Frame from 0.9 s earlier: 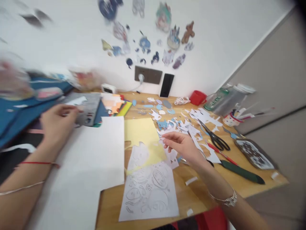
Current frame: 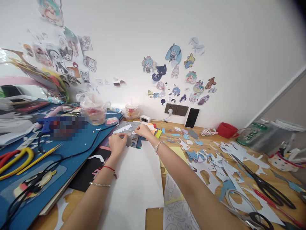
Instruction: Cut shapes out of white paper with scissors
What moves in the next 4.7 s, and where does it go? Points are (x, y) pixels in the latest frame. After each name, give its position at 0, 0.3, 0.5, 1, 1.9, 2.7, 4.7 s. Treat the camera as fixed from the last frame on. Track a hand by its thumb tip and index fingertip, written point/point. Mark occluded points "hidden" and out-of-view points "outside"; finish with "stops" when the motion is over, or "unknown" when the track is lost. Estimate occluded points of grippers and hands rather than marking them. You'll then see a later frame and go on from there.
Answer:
yellow paper sheet with cut-out holes: (177, 153) (177, 153) (177, 153) (177, 153) (177, 153) (176, 169) (149, 175)
large white paper sheet: (134, 185) (134, 185) (134, 185) (134, 185) (119, 203) (111, 180) (111, 180)
left hand: (127, 135)/(123, 134) (128, 133)/(125, 133) (129, 131)/(126, 131) (164, 166)/(166, 166) (159, 168)/(152, 176) (171, 201)/(172, 188) unknown
right hand: (134, 130)/(135, 130) (135, 130)/(136, 131) (136, 128)/(138, 129) (182, 164)/(180, 168) (193, 162)/(188, 163) (188, 163)/(187, 153) (194, 184)/(188, 170)

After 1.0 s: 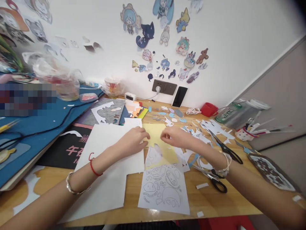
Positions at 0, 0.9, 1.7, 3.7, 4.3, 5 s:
yellow paper sheet with cut-out holes: (159, 144) (159, 144) (160, 143) (134, 148) stops
large white paper sheet: (105, 171) (98, 173) (88, 156) stops
round pale peach paper cutout: hidden hidden hidden (176, 149) (181, 147) (190, 139)
left hand: (146, 140)/(148, 140) (140, 141)/(132, 149) (152, 168)/(153, 158) unknown
right hand: (163, 138)/(162, 141) (174, 136)/(170, 137) (170, 137)/(170, 129) (173, 153)/(169, 143) (178, 151)/(175, 145) (189, 143)/(188, 145)

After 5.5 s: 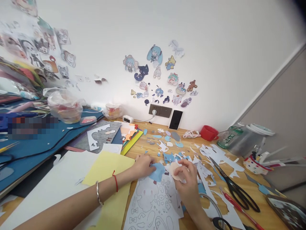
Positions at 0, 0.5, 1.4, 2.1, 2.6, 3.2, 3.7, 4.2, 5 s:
white sheet with cartoon line drawings: (153, 204) (153, 204) (153, 204) (153, 204) (153, 204) (153, 204) (153, 204) (153, 204) (156, 211)
light blue paper cutout: (157, 172) (167, 163) (109, 126) (103, 132) stops
round pale peach paper cutout: (176, 171) (167, 178) hidden (103, 131) stops
left hand: (157, 166)/(153, 165) (166, 167)/(162, 175) (111, 129)/(106, 128) (165, 180)/(162, 185) (105, 124)/(101, 129) (113, 133)/(113, 128) (157, 191)/(161, 176) (164, 198)/(167, 174) (162, 195)/(169, 181)
right hand: (180, 176)/(176, 176) (175, 179)/(164, 173) (176, 198)/(169, 188) (169, 181)/(166, 181) (170, 195)/(165, 194) (171, 190)/(167, 191) (171, 193)/(168, 185) (170, 184)/(166, 176) (174, 162)/(170, 162)

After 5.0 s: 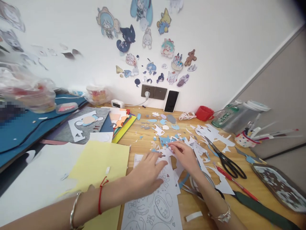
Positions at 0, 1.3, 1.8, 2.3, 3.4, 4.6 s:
white sheet with cartoon line drawings: (153, 199) (157, 184) (151, 203) (154, 210) (156, 210) (157, 177)
left hand: (160, 177)/(166, 163) (165, 182)/(161, 167) (164, 186)/(160, 155) (162, 188)/(159, 155) (159, 177)/(156, 156) (162, 181)/(156, 157)
right hand: (171, 145)/(166, 145) (125, 124)/(120, 110) (180, 178)/(174, 169) (174, 180)/(169, 169) (166, 174)/(167, 159) (104, 122)/(96, 118)

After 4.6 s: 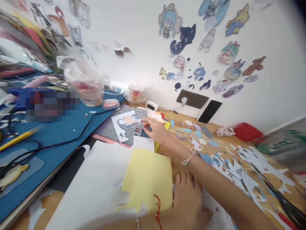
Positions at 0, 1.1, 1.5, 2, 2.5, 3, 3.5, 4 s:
white sheet with cartoon line drawings: (216, 214) outside outside outside outside outside outside outside
left hand: (213, 215)/(198, 179) (195, 187)/(200, 182) (194, 186)/(199, 182) (194, 184)/(198, 181) (193, 182)/(197, 177) (193, 182)/(196, 178) (215, 206)/(222, 196) (220, 221)/(220, 223)
right hand: (147, 128)/(141, 123) (225, 213)/(223, 193) (224, 224)/(224, 196) (226, 229)/(224, 189) outside/(225, 190) (226, 228)/(223, 197) outside/(224, 195) outside/(221, 194)

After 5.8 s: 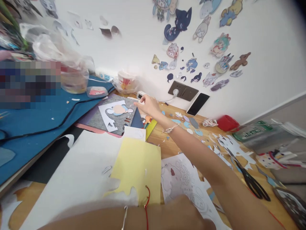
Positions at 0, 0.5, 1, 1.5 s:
white sheet with cartoon line drawings: (187, 190) (190, 213) (186, 217) (189, 215)
left hand: outside (179, 196)/(186, 157) (180, 195)/(183, 163) (181, 198)/(183, 163)
right hand: (134, 104)/(140, 103) (202, 181)/(200, 179) (185, 196)/(182, 184) (183, 188)/(182, 189)

